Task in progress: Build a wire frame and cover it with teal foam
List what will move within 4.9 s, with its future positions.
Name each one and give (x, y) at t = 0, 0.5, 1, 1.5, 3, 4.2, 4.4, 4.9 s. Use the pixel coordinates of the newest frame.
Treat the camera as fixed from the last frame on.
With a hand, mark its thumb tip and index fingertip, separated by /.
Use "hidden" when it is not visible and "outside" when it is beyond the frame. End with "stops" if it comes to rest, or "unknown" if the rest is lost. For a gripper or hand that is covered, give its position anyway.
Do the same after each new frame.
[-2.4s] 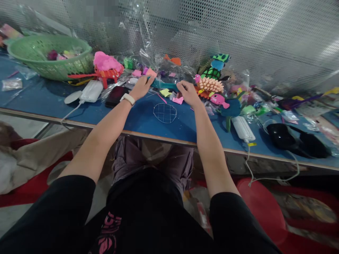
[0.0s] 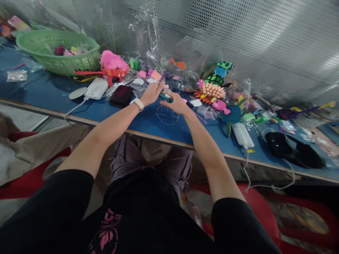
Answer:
teal foam clay: (167, 97) (167, 94) (185, 87) (180, 93) (175, 96) (176, 96) (174, 98) (171, 99)
small clear plastic bag with teal residue: (162, 92) (160, 90) stops
left hand: (165, 81)/(161, 93) (162, 80)/(158, 88) (158, 78)/(153, 87) (160, 76)/(154, 87) (161, 79)/(156, 89) (159, 75)/(155, 87) stops
right hand: (156, 102)/(158, 95) (164, 95)/(164, 98) (180, 82)/(180, 81) (169, 90)/(172, 91) (163, 91)/(171, 101) (164, 93)/(165, 93) (164, 95)/(162, 93) (162, 100)/(161, 92)

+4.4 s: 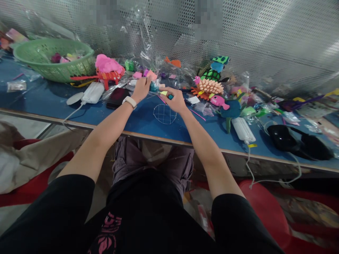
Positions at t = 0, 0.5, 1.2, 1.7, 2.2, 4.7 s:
right hand: (159, 95)/(158, 93) (159, 100)/(157, 92) (157, 95)/(158, 92) (155, 100)/(154, 95) (158, 100)/(157, 98) (165, 88)/(159, 99)

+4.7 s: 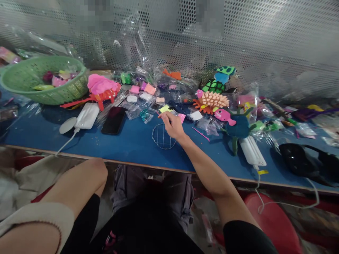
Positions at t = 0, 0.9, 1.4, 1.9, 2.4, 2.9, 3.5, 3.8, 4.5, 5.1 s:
teal foam clay: hidden hidden (168, 110) (171, 111) (170, 108) (176, 105) (172, 108) stops
right hand: (162, 113)/(157, 120) (170, 105)/(167, 117) (170, 109)/(167, 105) (170, 117)/(171, 98) (166, 115)/(167, 103) (174, 104)/(175, 102) (172, 106)/(171, 106) (171, 106)/(170, 105) (169, 108)/(169, 105) (175, 104)/(174, 106)

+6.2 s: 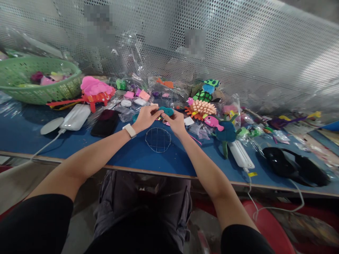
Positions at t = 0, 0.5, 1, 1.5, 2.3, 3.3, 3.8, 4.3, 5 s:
left hand: (164, 110)/(155, 117) (162, 110)/(160, 111) (163, 109)/(159, 114) (163, 109)/(163, 111) (161, 108)/(163, 108) (165, 114)/(167, 112) (163, 108)/(164, 109) (164, 112)/(164, 112) (164, 109)/(161, 111)
right hand: (161, 113)/(162, 115) (165, 109)/(162, 115) (165, 108)/(164, 112) (166, 108)/(166, 108) (167, 109)/(167, 109) (164, 110)/(167, 112) (163, 112)/(165, 111) (163, 112)/(165, 109) (164, 111)/(164, 112)

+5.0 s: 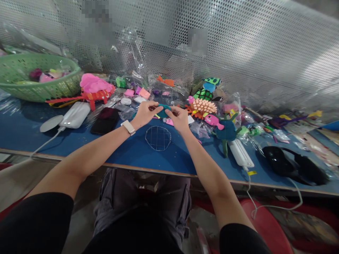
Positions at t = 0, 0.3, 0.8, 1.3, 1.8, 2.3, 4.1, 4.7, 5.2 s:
teal foam clay: (164, 109) (164, 111) (165, 112) (165, 109) (165, 109) (163, 110) (157, 111) (157, 115) (159, 109)
left hand: (164, 107)/(161, 109) (165, 108)/(160, 111) (166, 112)/(164, 112) (164, 109)/(161, 111) (166, 110)/(161, 114) (162, 113)/(156, 114) (158, 107)/(147, 115) (158, 106)/(144, 115) (164, 116)/(159, 114)

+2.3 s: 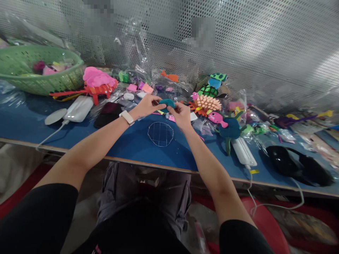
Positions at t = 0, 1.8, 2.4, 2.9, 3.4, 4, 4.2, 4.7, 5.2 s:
teal foam clay: (167, 105) (160, 106) (160, 110) (163, 104) (162, 104) (167, 106) (167, 107) (165, 106) (164, 107)
left hand: (166, 108)/(159, 110) (162, 103)/(150, 110) (162, 101)/(148, 111) (168, 111)/(162, 110) (168, 114)/(159, 110) (166, 109)/(157, 113) (166, 107)/(157, 114) (164, 102)/(154, 114) (165, 106)/(158, 110)
right hand: (166, 106)/(168, 109) (165, 104)/(163, 110) (163, 106)/(162, 110) (169, 101)/(167, 109) (163, 105)/(165, 110) (166, 102)/(165, 104) (166, 103)/(166, 106) (170, 99)/(166, 108) (171, 99)/(166, 108)

